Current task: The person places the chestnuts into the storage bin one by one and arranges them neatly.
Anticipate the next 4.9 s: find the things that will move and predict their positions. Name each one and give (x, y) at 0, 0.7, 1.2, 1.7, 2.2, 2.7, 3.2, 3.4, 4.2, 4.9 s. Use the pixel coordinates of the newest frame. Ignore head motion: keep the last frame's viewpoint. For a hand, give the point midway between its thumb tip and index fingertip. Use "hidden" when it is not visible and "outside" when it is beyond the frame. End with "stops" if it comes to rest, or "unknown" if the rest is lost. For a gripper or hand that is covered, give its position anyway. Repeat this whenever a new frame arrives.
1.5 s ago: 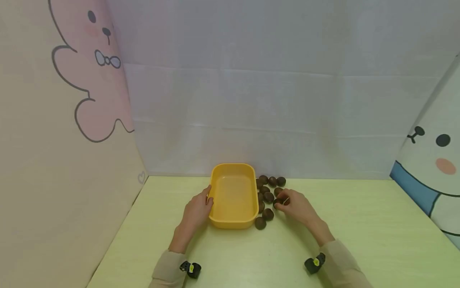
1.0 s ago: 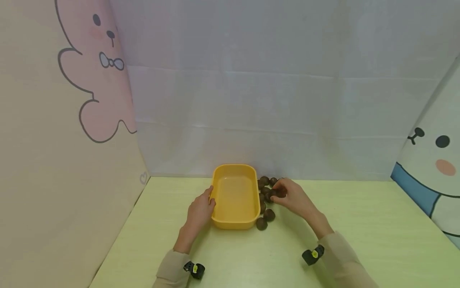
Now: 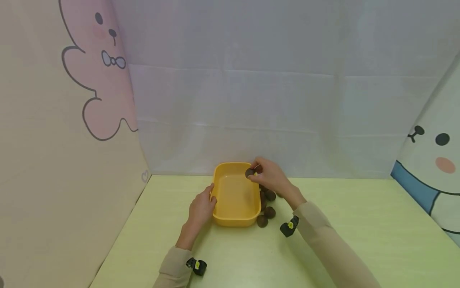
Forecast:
brown chestnut: (250, 173) (239, 168) (230, 170) (224, 176) (225, 182) stops
right hand: (248, 174) (236, 168) (227, 172) (221, 181) (226, 173) (241, 162) (256, 166) (261, 170) (278, 189) (278, 191)

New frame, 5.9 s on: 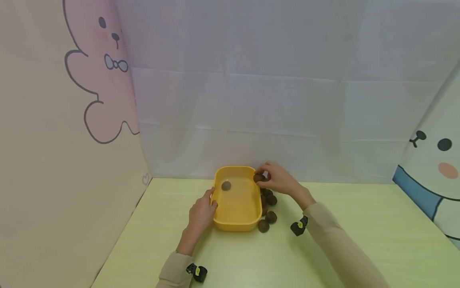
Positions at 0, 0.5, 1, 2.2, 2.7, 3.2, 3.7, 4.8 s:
brown chestnut: (259, 178) (245, 179) (233, 180) (224, 194) stops
right hand: (255, 180) (242, 181) (231, 183) (224, 193) (230, 180) (252, 170) (266, 176) (272, 183)

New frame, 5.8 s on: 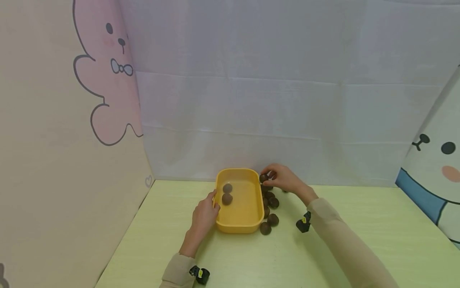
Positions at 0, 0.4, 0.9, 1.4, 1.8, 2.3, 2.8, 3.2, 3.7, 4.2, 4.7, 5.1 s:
brown chestnut: (264, 178) (255, 179) (241, 185) (229, 194) (225, 201) (225, 204) (223, 214) stops
right hand: (261, 179) (252, 180) (238, 188) (226, 198) (221, 206) (222, 209) (232, 194) (244, 186) (263, 179) (277, 180) (282, 183) (283, 186)

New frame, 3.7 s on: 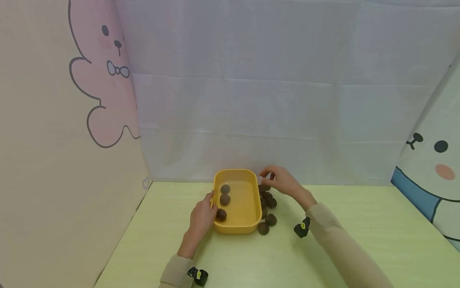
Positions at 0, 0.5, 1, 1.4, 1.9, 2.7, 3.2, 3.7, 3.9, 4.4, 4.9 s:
brown chestnut: (283, 188) (283, 188) (284, 187) (283, 187) (282, 184) (260, 179) (239, 186) (225, 198) (224, 201) (224, 206) (222, 207)
right hand: (260, 179) (274, 180) (279, 183) (280, 186) (279, 184) (257, 180) (235, 190) (222, 201) (221, 205) (223, 206) (230, 194)

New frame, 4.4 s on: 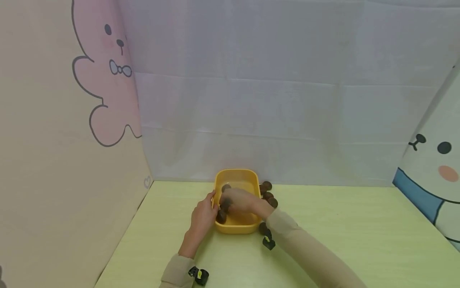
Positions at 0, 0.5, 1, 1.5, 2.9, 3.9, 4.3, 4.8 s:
brown chestnut: (267, 186) (267, 186) (267, 186) (267, 186) (269, 184) (254, 172) (241, 172) (236, 181)
right hand: (224, 206) (231, 194) (246, 183) (259, 178) (267, 185) (253, 173) (239, 175) (233, 185)

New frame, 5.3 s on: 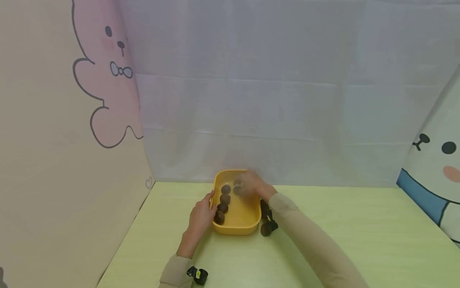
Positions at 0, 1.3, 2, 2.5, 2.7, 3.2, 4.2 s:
brown chestnut: (263, 190) (263, 190) (263, 190) (263, 188) (264, 184) (265, 177) (249, 180)
right hand: (234, 187) (262, 177) (260, 187) (260, 187) (261, 184) (262, 178) (244, 182)

